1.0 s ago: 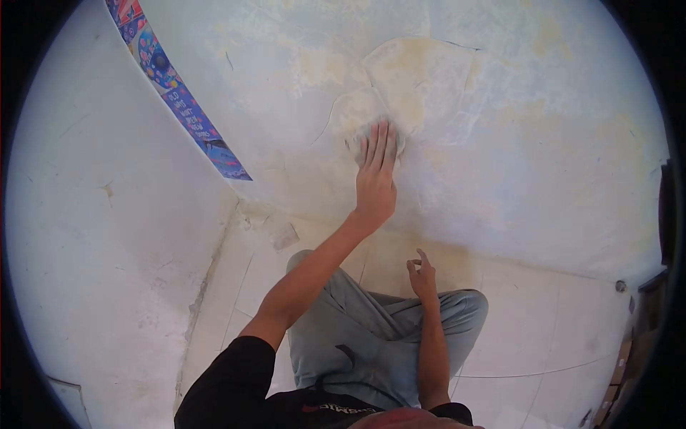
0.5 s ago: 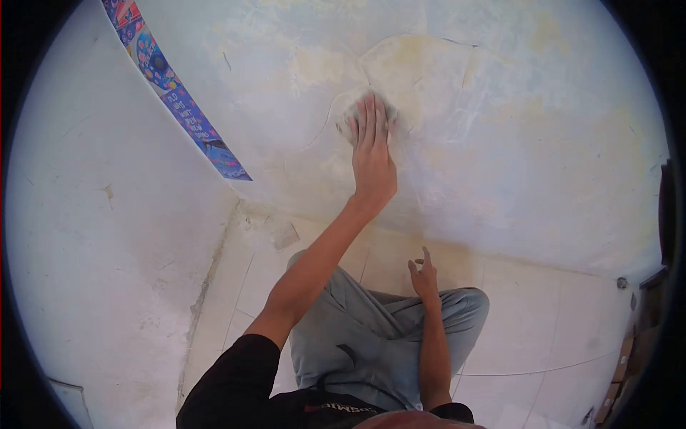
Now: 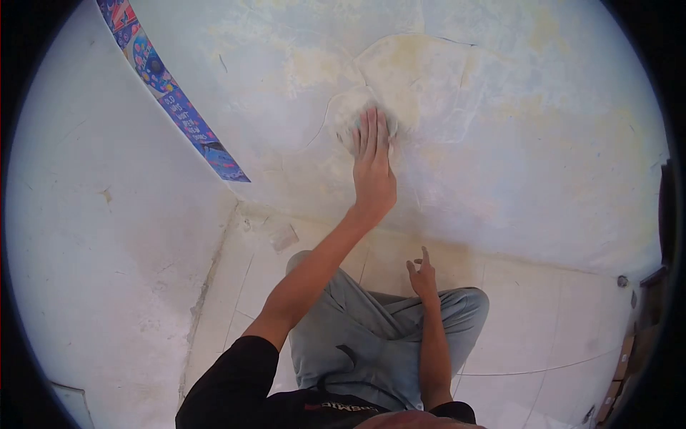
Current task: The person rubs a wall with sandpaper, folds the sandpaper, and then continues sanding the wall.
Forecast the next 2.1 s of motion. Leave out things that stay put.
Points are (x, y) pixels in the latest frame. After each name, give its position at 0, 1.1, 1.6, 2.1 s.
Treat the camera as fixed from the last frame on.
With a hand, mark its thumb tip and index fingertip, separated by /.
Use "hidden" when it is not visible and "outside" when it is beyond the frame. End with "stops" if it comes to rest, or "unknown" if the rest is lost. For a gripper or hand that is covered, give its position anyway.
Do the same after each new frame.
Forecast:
dusty gray sandpaper: (369, 130) (363, 137) (365, 119) (369, 146)
left hand: (381, 147)/(378, 111) (376, 156)/(378, 121) (380, 147)/(382, 107) (378, 163)/(383, 122)

